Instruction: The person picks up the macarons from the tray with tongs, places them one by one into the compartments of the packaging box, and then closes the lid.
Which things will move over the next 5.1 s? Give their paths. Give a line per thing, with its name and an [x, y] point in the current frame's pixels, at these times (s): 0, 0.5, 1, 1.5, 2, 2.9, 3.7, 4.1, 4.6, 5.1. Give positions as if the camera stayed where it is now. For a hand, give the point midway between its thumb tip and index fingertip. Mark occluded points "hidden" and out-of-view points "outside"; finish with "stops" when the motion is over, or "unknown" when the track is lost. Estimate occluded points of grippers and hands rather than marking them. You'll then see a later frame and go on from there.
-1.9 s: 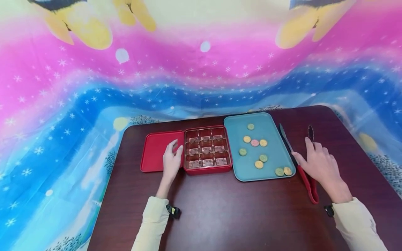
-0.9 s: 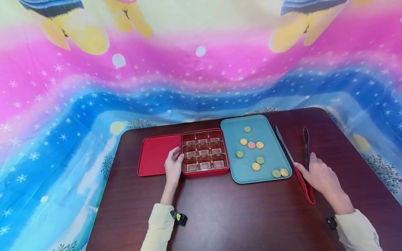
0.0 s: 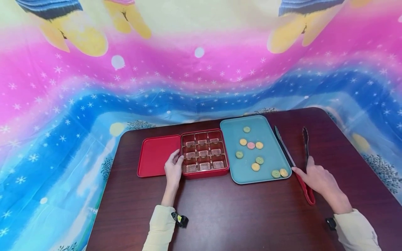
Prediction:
metal tongs with red handles: [299, 165] [300, 166] [303, 165] [310, 163] [304, 156] [292, 154] [285, 153] [283, 154] stops
right hand: [306, 165] [305, 169] [307, 173] [314, 169] [311, 164] [298, 161] [291, 161] [289, 161] stops

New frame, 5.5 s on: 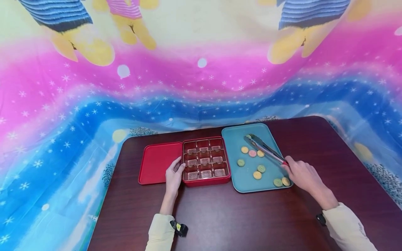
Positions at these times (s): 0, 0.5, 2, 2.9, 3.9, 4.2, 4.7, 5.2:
metal tongs with red handles: [281, 160] [282, 161] [272, 155] [256, 157] [246, 162] [249, 159] [259, 159] [265, 158]
green macaron: [249, 137] [250, 139] hidden hidden hidden [217, 146] stops
right hand: [288, 167] [287, 168] [278, 162] [259, 161] [250, 166] [251, 160] [262, 164] [270, 166]

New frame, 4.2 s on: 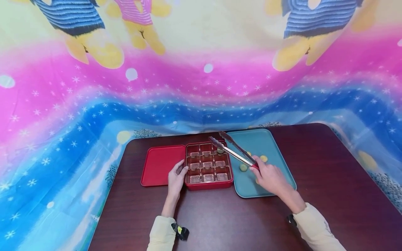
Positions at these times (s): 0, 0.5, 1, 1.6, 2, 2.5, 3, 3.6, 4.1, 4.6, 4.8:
metal tongs with red handles: [252, 163] [261, 164] [268, 163] [276, 167] stops
right hand: [254, 164] [265, 169] [273, 171] [282, 175] stops

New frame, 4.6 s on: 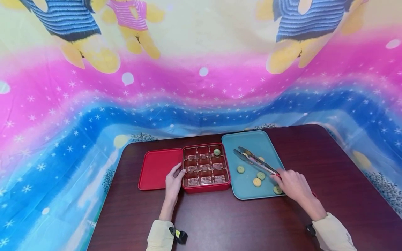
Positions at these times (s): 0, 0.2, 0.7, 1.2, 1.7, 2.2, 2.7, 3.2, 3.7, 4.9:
metal tongs with red handles: [274, 171] [274, 171] [272, 170] [267, 169] [261, 171] [257, 174] [253, 177] [251, 178] [252, 176] [270, 166]
yellow macaron: [245, 155] [244, 154] [241, 152] [235, 150] [228, 153] [223, 156] [219, 160] [218, 162] [219, 166] [219, 166]
right hand: [278, 180] [278, 179] [276, 177] [269, 176] [266, 179] [260, 182] [257, 184] [255, 185] [254, 182] [275, 173]

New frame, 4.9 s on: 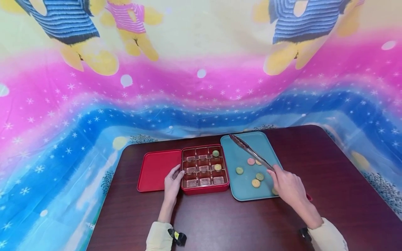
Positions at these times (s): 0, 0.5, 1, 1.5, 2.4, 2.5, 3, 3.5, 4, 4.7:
metal tongs with red handles: [268, 167] [276, 169] [282, 176] [285, 183] [286, 190] [286, 190] [284, 190] stops
right hand: [273, 174] [281, 178] [285, 184] [287, 189] [287, 197] [287, 197] [284, 196] stops

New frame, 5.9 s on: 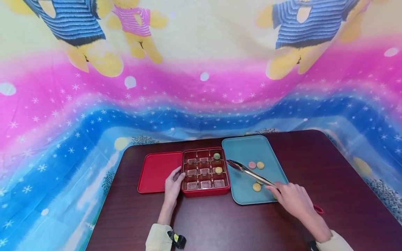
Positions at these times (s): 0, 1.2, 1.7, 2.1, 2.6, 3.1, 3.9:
metal tongs with red handles: [272, 185] [257, 188] [256, 190] [255, 191] [256, 190] [263, 189] [274, 185]
green macaron: [234, 165] [219, 171] [218, 174] [220, 177] [222, 182] stops
right hand: [275, 194] [260, 196] [259, 198] [259, 199] [257, 196] [263, 194] [276, 193]

